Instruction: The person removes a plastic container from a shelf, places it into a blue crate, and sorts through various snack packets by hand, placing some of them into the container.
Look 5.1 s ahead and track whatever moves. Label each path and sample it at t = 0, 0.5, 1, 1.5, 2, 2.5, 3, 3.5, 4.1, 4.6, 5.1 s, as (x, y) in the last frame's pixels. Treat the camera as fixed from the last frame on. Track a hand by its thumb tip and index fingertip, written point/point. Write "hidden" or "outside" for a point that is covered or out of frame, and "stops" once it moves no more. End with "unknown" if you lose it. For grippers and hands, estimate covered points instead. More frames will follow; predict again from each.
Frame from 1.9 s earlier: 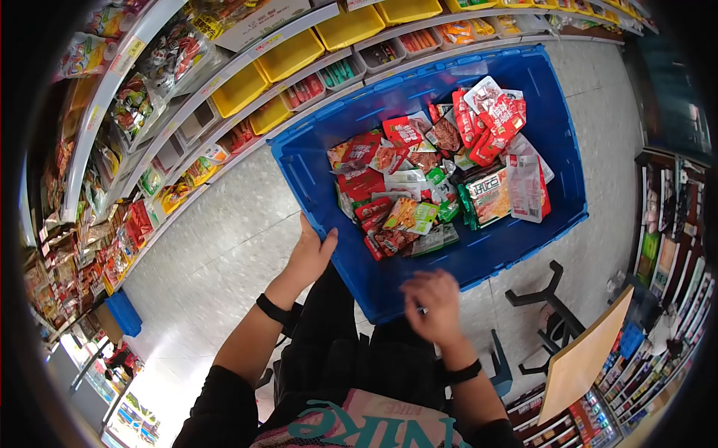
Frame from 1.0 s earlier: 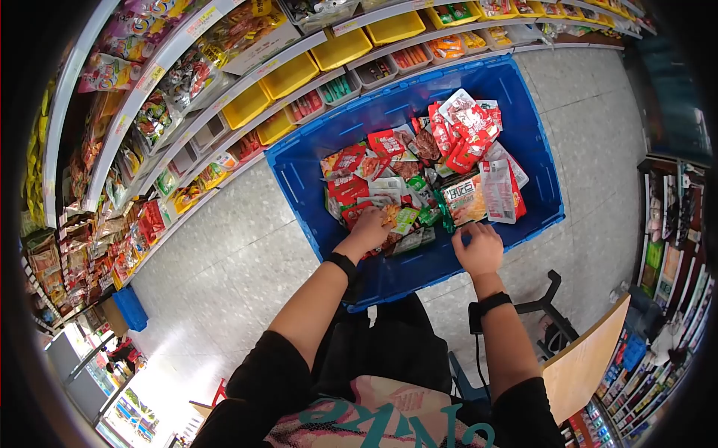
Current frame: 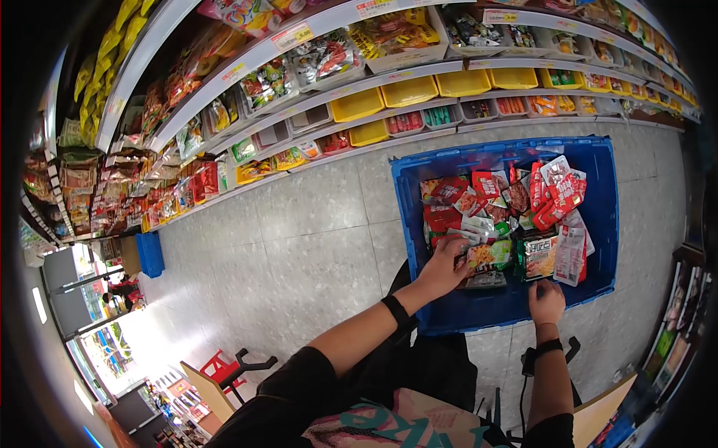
left hand: (467, 266)/(465, 240) (415, 269)/(410, 256) (351, 263)/(358, 261) (283, 242)/(288, 236) (283, 207)/(290, 204) (288, 172)/(294, 173) (287, 150)/(294, 149) (288, 145)/(294, 147) (289, 145)/(294, 148) (288, 145)/(294, 148) (272, 140)/(285, 142)
right hand: (536, 283)/(539, 289) (538, 282)/(541, 283) (451, 281)/(450, 275) (263, 245)/(262, 238) (289, 213)/(289, 211) (305, 208)/(306, 207) (301, 221)/(302, 218) (308, 221)/(309, 219) (307, 222)/(308, 220) (308, 222)/(309, 220) (302, 217)/(303, 215)

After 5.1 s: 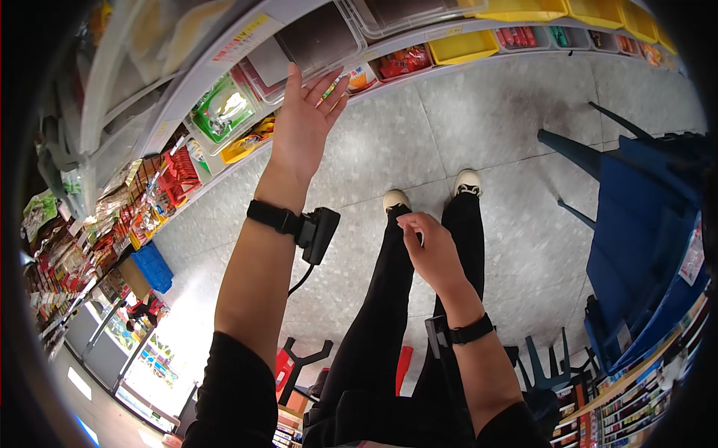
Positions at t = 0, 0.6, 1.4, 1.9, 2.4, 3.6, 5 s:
clear plastic container with orange label: (301, 50) (312, 96) (457, 285) (447, 446) outside hidden (691, 276)
left hand: (296, 68)/(326, 67) (313, 154)/(334, 142) (418, 328)/(418, 313) (410, 436)/(402, 421) outside (677, 328)/(673, 316) (671, 294)/(665, 283)
right hand: (406, 229)/(403, 221) (430, 232)/(426, 223) (535, 268)/(544, 231) (533, 409)/(544, 389) outside (689, 318)/(691, 310) (693, 267)/(698, 254)

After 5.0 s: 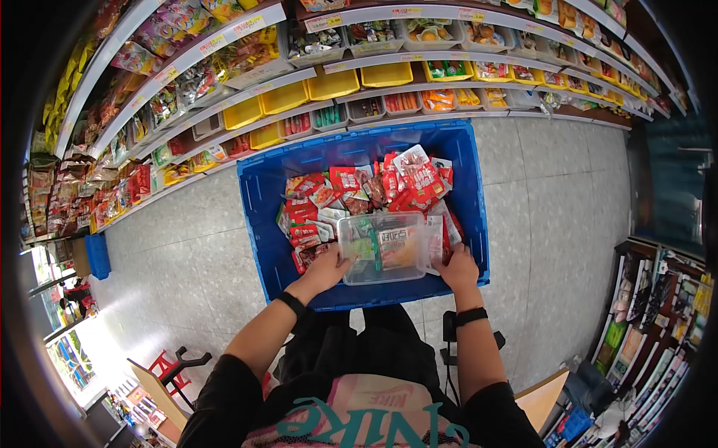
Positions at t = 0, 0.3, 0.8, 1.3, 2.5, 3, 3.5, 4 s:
clear plastic container with orange label: (383, 248) (357, 242) (373, 245) (407, 255) (415, 250) stops
long white-backed red snack packet: (433, 243) (428, 242) (448, 175) (443, 180) stops
red snack packet: hidden hidden hidden (303, 234) (303, 234) (320, 237) (336, 242) (337, 241)
left hand: (347, 262)/(338, 253) (328, 269)/(322, 258) (343, 269)/(336, 260) (378, 273)/(366, 263) (339, 231)/(345, 208) (321, 241)/(321, 234) (326, 258)/(327, 252) (331, 254)/(329, 251)
right hand: (435, 256)/(455, 245) (432, 261)/(450, 247) (457, 208)/(473, 196) (443, 261)/(450, 260) (447, 255)/(451, 259) stops

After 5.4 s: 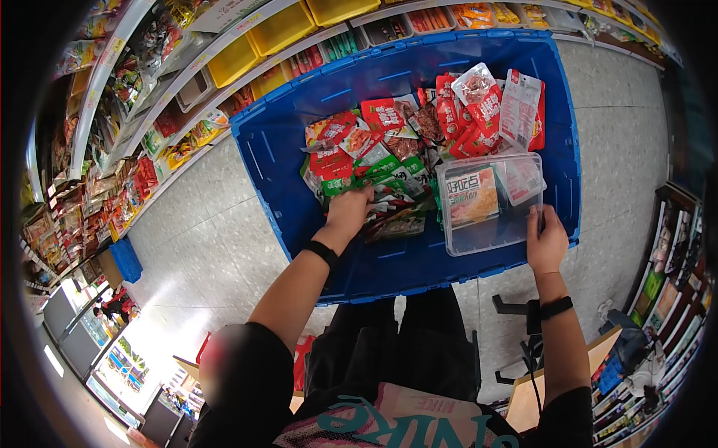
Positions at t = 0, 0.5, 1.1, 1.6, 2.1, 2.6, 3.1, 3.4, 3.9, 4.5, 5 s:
green and white snack packet: hidden hidden (393, 121) (394, 120) (392, 153) (351, 184) (353, 189) (361, 188) (384, 136) (421, 118) (421, 118)
left hand: (371, 210)/(367, 202) (362, 197)/(360, 190) (369, 190)/(370, 168) (380, 157)/(383, 140) (378, 147)/(358, 124) (359, 154)/(381, 158) (371, 172)/(403, 178) (372, 163)/(411, 174) (374, 145)/(370, 136) (390, 169)/(400, 157) (376, 151)/(376, 141)

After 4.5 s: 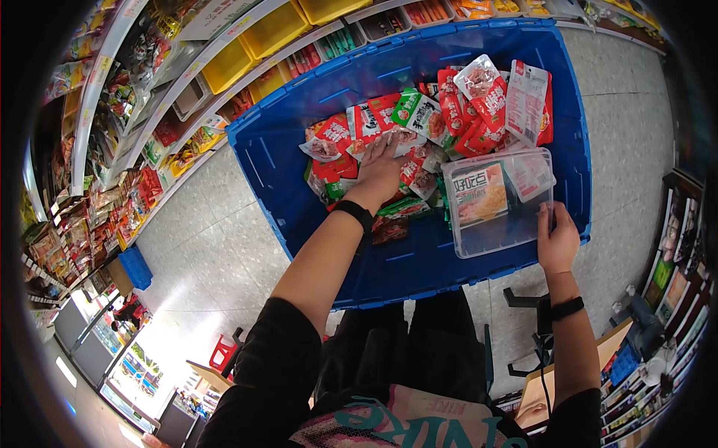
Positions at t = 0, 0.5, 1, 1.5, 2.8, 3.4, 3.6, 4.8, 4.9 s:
red and silver snack packet: (395, 149) (394, 150) (393, 157) (393, 144) (383, 126) (383, 126) (383, 126) hidden hidden
green and white snack packet: hidden hidden hidden hidden (377, 174) (377, 176) (377, 176) (384, 127) (384, 126)
left hand: (395, 169)/(404, 155) (378, 151)/(379, 141) (379, 173)/(379, 168) (392, 172)/(398, 167) (384, 204)/(395, 190) (404, 215)/(400, 207) (400, 212)/(396, 203) (383, 168)/(374, 154) (383, 167)/(374, 154)

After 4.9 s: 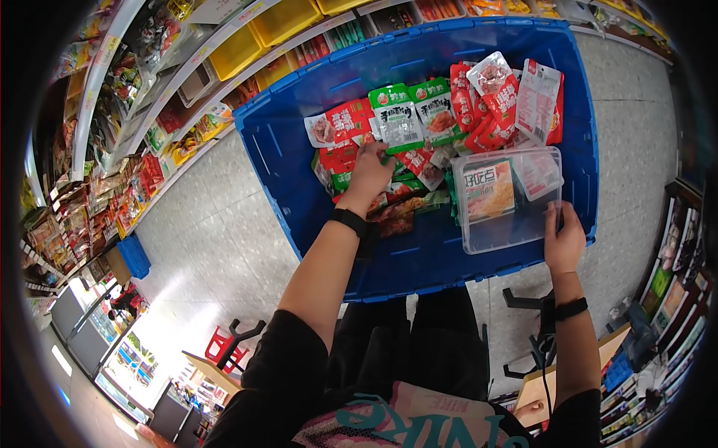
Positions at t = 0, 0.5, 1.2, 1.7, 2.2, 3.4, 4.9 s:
red and silver snack packet: (335, 125) (335, 125) (335, 125) (351, 127) (396, 126) (408, 109) (408, 109)
green and white snack packet: hidden hidden hidden hidden hidden (386, 173) (397, 156)
left hand: (391, 159)/(382, 146) (393, 159)/(385, 146) (388, 159)/(380, 142) (357, 153)/(338, 135) (384, 152)/(375, 124) (391, 186)/(370, 165) (388, 170)/(398, 163)

